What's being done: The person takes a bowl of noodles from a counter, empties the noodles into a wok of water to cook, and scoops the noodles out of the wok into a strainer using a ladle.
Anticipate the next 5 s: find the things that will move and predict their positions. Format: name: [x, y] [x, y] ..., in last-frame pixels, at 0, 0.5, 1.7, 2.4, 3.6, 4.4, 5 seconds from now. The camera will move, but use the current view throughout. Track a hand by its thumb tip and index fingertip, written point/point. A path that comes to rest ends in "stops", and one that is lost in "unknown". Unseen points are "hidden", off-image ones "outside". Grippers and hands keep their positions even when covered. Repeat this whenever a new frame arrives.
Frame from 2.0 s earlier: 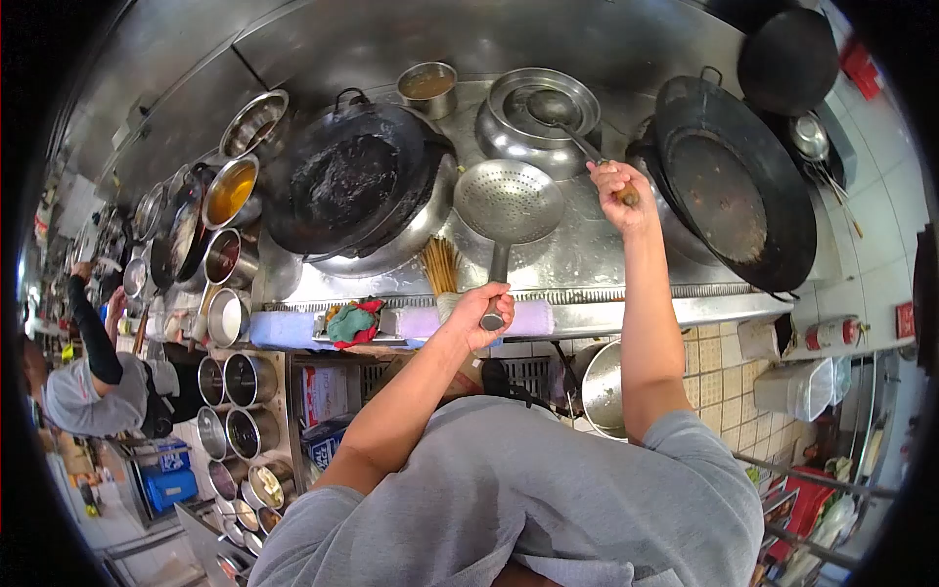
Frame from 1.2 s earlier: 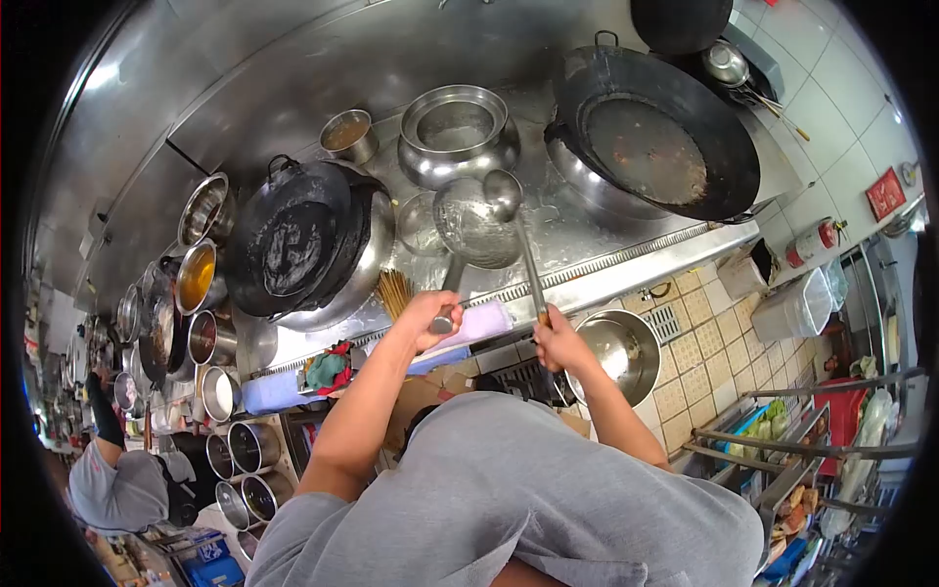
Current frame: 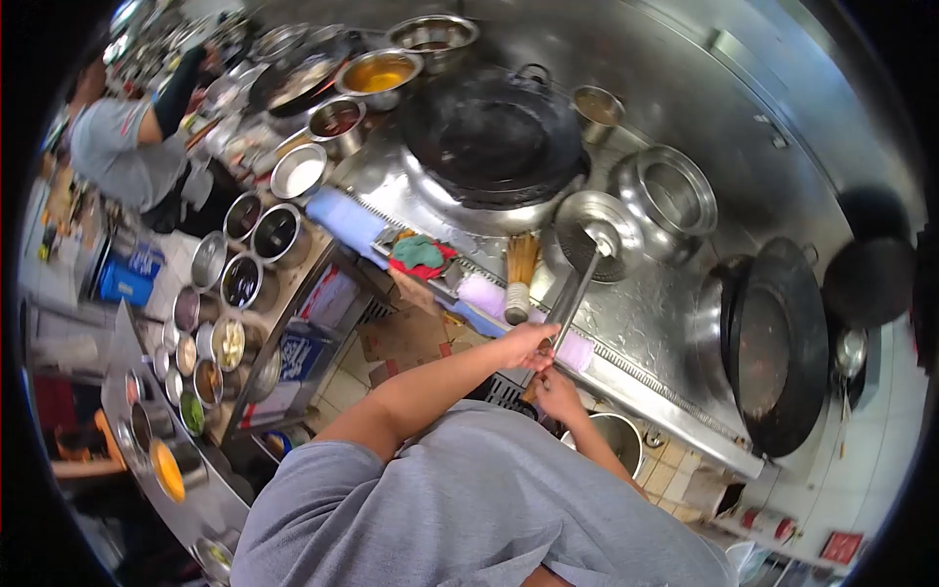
long steel ladle with wooden handle: [580, 296] hidden hidden hidden [567, 311] stops
shallow steel bowl: hidden outside outside outside [251, 508] [415, 119] [463, 72]
clump of yellow noodles: hidden outside outside outside [262, 494] [408, 123] [483, 139]
left hand: [556, 328]/[556, 339] [345, 452]/[352, 452] outside outside [263, 536]/[259, 537] [381, 127]/[375, 131] [450, 95]/[453, 85]
right hand: [549, 381]/[548, 365] [439, 323]/[433, 313] [471, 380]/[467, 375] [399, 442]/[401, 438] [416, 396]/[415, 395] [597, 352]/[593, 343] [573, 418]/[576, 409]

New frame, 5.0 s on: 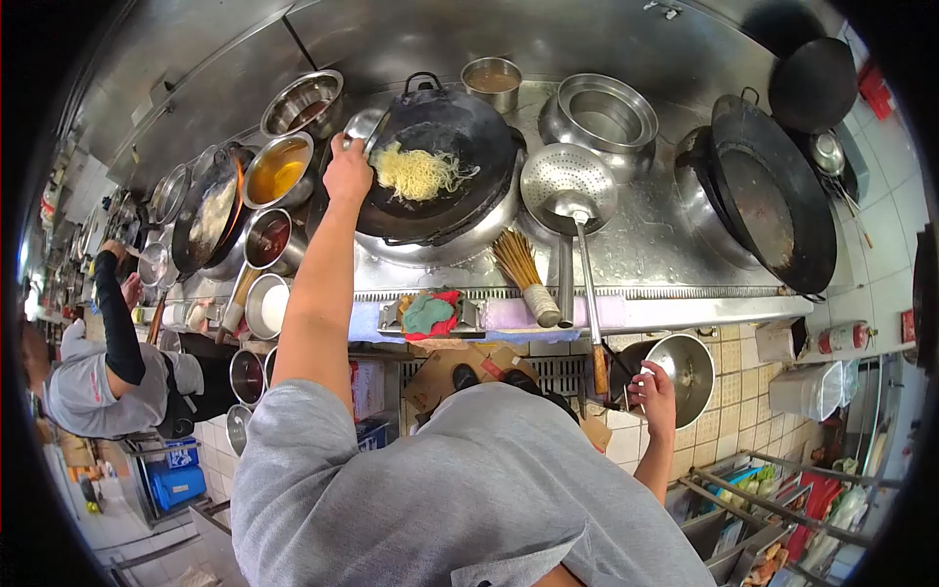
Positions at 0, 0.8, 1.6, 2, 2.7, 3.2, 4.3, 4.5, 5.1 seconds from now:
long steel ladle with wooden handle: [588, 289] [588, 289] [588, 289] [588, 289] [588, 289] [500, 200] [490, 199] [594, 154] [627, 135]
shallow steel bowl: [364, 132] [393, 483] outside hidden hidden hidden hidden hidden hidden
left hand: [363, 158]/[359, 147] [409, 507]/[408, 505] outside/[522, 581] [465, 472]/[460, 468] [411, 410]/[411, 415] [398, 453]/[401, 452] [403, 448]/[405, 447] [413, 439]/[416, 437] [452, 475]/[454, 474]
right hand: [647, 375]/[644, 365] [487, 465]/[487, 472] [504, 546]/[513, 541] [470, 482]/[478, 482] [613, 352]/[599, 359] [506, 308]/[520, 282] [523, 276]/[518, 260] [613, 241]/[609, 227] [649, 133]/[653, 137]

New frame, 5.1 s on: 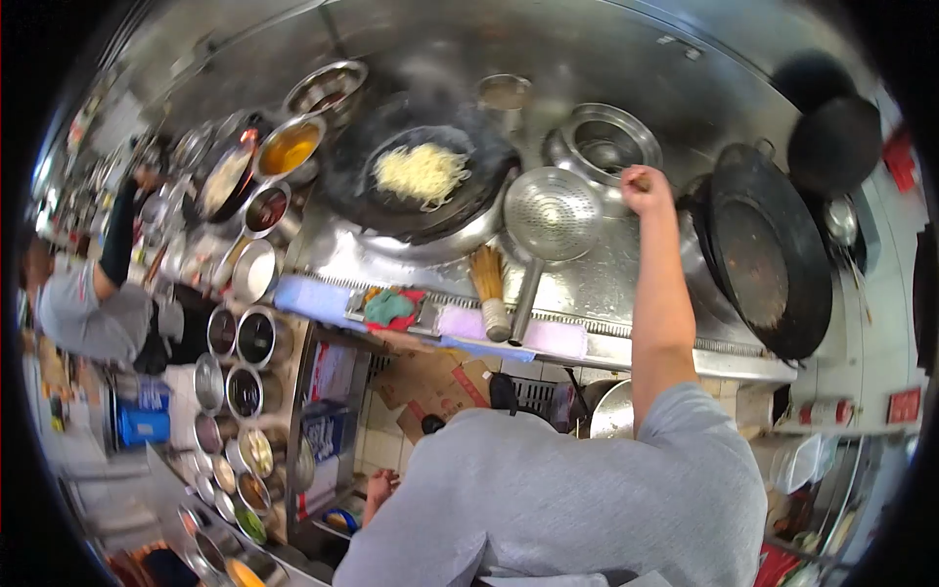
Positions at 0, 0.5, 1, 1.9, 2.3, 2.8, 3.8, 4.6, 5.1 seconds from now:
long steel ladle with wooden handle: [619, 167] [558, 124] [458, 171] [545, 311] stops
left hand: [387, 467]/[390, 466] [368, 458]/[373, 457] [366, 484]/[369, 482] [378, 445]/[381, 446] [448, 499]/[439, 498] [435, 494]/[432, 494] [440, 508]/[438, 507] stops
right hand: [636, 166]/[640, 171] [590, 127]/[596, 134] [456, 202]/[459, 205] [555, 402]/[558, 394] [586, 503]/[583, 506] [576, 475]/[574, 472] [576, 487]/[574, 487] stops

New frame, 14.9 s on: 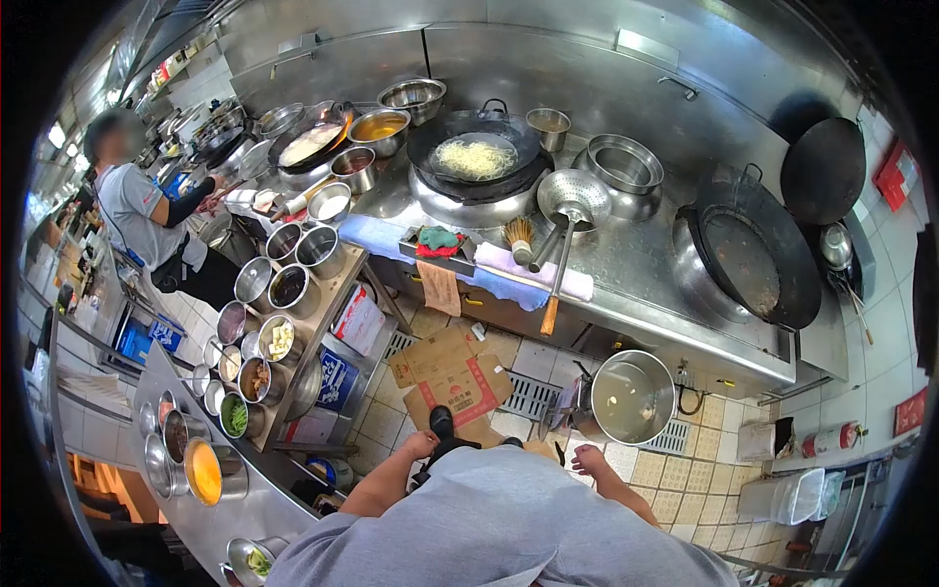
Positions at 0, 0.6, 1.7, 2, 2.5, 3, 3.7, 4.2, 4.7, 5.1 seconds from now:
left hand: [436, 443]/[436, 443] [432, 442]/[430, 441] [436, 443]/[433, 444] [436, 443]/[435, 445] [434, 442]/[434, 445] [582, 492]/[610, 471] outside outside unknown

